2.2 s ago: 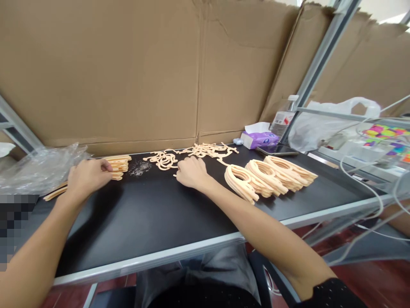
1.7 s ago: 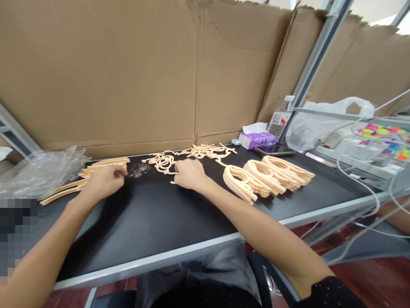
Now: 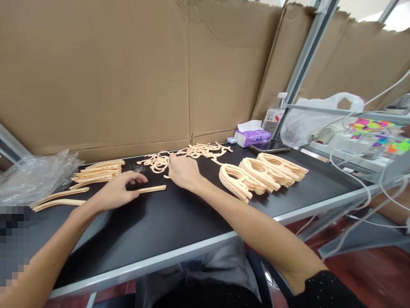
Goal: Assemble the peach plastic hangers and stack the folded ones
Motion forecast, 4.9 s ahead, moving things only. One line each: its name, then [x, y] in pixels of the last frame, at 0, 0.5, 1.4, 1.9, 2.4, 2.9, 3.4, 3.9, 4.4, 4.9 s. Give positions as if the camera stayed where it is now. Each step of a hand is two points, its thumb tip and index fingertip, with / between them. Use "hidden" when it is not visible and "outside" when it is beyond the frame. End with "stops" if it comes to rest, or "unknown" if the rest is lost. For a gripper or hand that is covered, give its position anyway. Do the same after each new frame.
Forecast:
peach plastic hanger hook: [170, 175] [153, 178] [143, 156] [142, 158] [135, 154] [136, 154] [130, 152] [129, 154] [129, 162] [137, 169]
peach plastic hanger arm: [146, 190] [158, 191] [158, 191] [157, 190] [156, 182] [160, 186] [152, 181] [160, 170] [165, 166] [166, 166]
left hand: [142, 190]/[147, 183] [155, 183]/[151, 172] [142, 170]/[141, 171] [148, 172]/[145, 173] [145, 171]/[143, 170] [143, 172]/[142, 170] [140, 168]/[139, 168] [142, 172]/[140, 170] [146, 176]/[137, 171] [149, 177]/[144, 175]
right hand: [170, 164]/[170, 165] [157, 168]/[156, 172] [156, 163]/[154, 173] [153, 190]/[157, 192] [155, 179]/[147, 178] [149, 183]/[145, 183] [142, 203]/[132, 191] [150, 177]/[148, 176] [157, 169]/[153, 170] [161, 172]/[156, 171]

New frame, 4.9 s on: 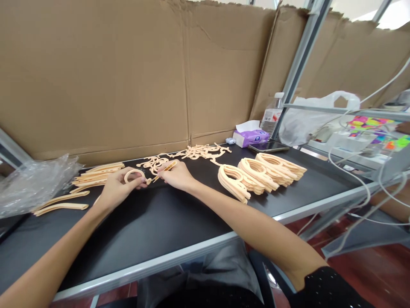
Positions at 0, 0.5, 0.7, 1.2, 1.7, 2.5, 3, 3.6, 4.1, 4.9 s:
peach plastic hanger hook: [136, 172] [137, 179] [138, 181] [137, 176] [144, 187] [144, 187] [147, 186] [149, 187] [145, 181] [134, 177]
left hand: [148, 179]/[144, 177] [148, 184]/[144, 179] [146, 183]/[145, 181] [142, 178]/[144, 172] [151, 186]/[151, 186] [148, 189]/[154, 187] [152, 187]/[154, 183] [151, 188]/[150, 190] [152, 181]/[153, 183] [139, 175]/[137, 181]

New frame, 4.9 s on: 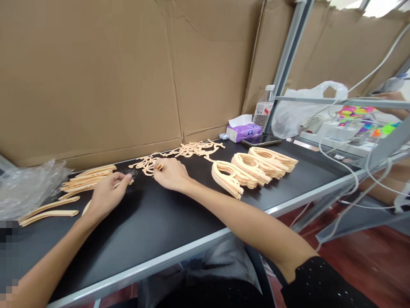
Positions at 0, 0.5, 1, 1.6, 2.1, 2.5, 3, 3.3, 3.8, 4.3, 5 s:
peach plastic hanger hook: [125, 180] [134, 186] [133, 185] [130, 180] [137, 187] [143, 188] [141, 189] [140, 189] [141, 189] [140, 190] [125, 163]
peach plastic hanger arm: [159, 168] [156, 172] [151, 181] [151, 184] [153, 173] [158, 170] [157, 173] [153, 177] [155, 177] [154, 179] [157, 159]
left hand: [131, 177]/[129, 183] [145, 186]/[141, 183] [141, 185]/[140, 180] [141, 179]/[134, 187] [141, 187]/[130, 199] [150, 194]/[140, 202] [148, 192]/[138, 202] [147, 191]/[138, 201] [147, 192]/[138, 202] [146, 189]/[137, 200] [139, 181]/[133, 174]
right hand: [157, 171]/[153, 172] [153, 176]/[149, 175] [149, 182]/[143, 179] [147, 178]/[148, 179] [143, 171]/[148, 177] [156, 174]/[154, 177] [154, 175]/[148, 178] [151, 180]/[146, 183] [154, 177]/[147, 181] [153, 181]/[151, 187] [156, 162]/[157, 164]

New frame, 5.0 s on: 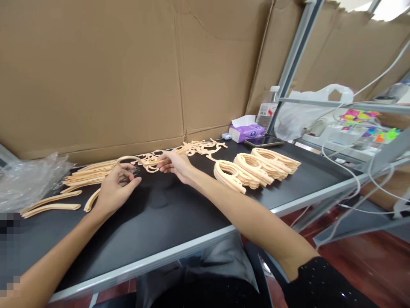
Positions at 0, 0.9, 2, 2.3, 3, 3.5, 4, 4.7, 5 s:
peach plastic hanger hook: [129, 158] [105, 147] [138, 178] [137, 178] [132, 173] [133, 177] [137, 171] [136, 181] [137, 180]
peach plastic hanger arm: [97, 193] hidden hidden [154, 176] [150, 162] [158, 167] [158, 164] [155, 168] [155, 169]
left hand: [142, 177]/[136, 170] [130, 173]/[126, 176] [144, 183]/[139, 186] [141, 181]/[136, 189] [146, 184]/[145, 191] [142, 183]/[142, 180] [142, 183]/[143, 183] stops
right hand: [160, 159]/[160, 161] [146, 167]/[148, 171] [145, 190]/[146, 191] [156, 178]/[153, 178] [138, 176]/[145, 182] [157, 173]/[157, 173] [154, 169]/[152, 169] [150, 172]/[146, 174] [149, 173]/[145, 175]

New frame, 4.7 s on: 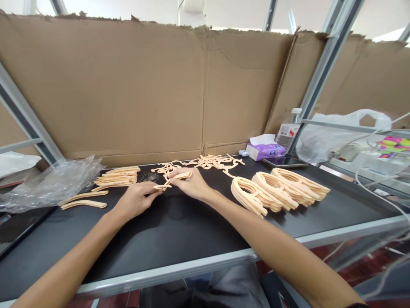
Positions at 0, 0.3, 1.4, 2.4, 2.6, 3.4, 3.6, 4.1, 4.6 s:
peach plastic hanger hook: [158, 187] [158, 186] [159, 186] [152, 161] [156, 162] [168, 177] stops
peach plastic hanger arm: [178, 176] [178, 177] [177, 178] [176, 185] [177, 185] [184, 189] [182, 188] [188, 189] [188, 189]
left hand: [162, 191]/[165, 192] [161, 190]/[165, 190] [161, 191]/[161, 194] [158, 181]/[159, 181] [162, 183]/[161, 181] [180, 213]/[185, 205] [179, 212]/[185, 205] [179, 210]/[185, 203] [171, 195]/[174, 188]
right hand: [172, 180]/[168, 181] [171, 180]/[167, 182] [174, 182]/[170, 186] [184, 166]/[184, 163] [172, 182]/[174, 181] [183, 181]/[183, 185] [181, 186]/[181, 189] [190, 217]/[189, 214] [189, 218]/[189, 216]

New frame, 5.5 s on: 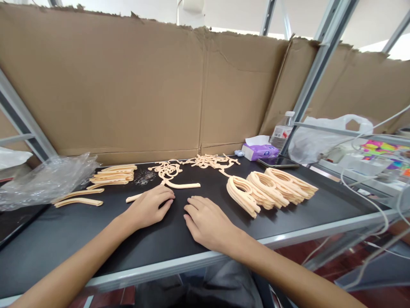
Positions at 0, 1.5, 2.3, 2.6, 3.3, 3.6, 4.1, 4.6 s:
peach plastic hanger hook: [161, 174] [160, 185] [140, 172] [143, 170] [133, 181] [131, 181] [133, 173] [129, 184]
peach plastic hanger arm: [142, 195] [126, 204] [111, 210] [125, 188] [122, 191] [118, 191] [119, 196] [115, 196]
peach plastic hanger arm: [183, 186] [176, 191] [170, 186] [171, 191] [169, 194] [168, 193] [167, 194] [163, 193]
small peach plastic clip: hidden [223, 165] [172, 168] [183, 169] [172, 189] [171, 189] [172, 189] [175, 185]
left hand: [172, 200]/[177, 202] [171, 196]/[169, 199] [161, 190]/[165, 188] [161, 192]/[168, 192] [167, 194]/[165, 198] [167, 193]/[163, 197] [169, 196]/[168, 198] [166, 192]/[165, 196]
right hand: [186, 215]/[185, 213] [226, 169]/[225, 167] [176, 169]/[167, 168] [187, 172]/[177, 168] [176, 190]/[175, 192] [176, 190]/[175, 192] [175, 190]/[174, 192] [175, 185]/[179, 189]

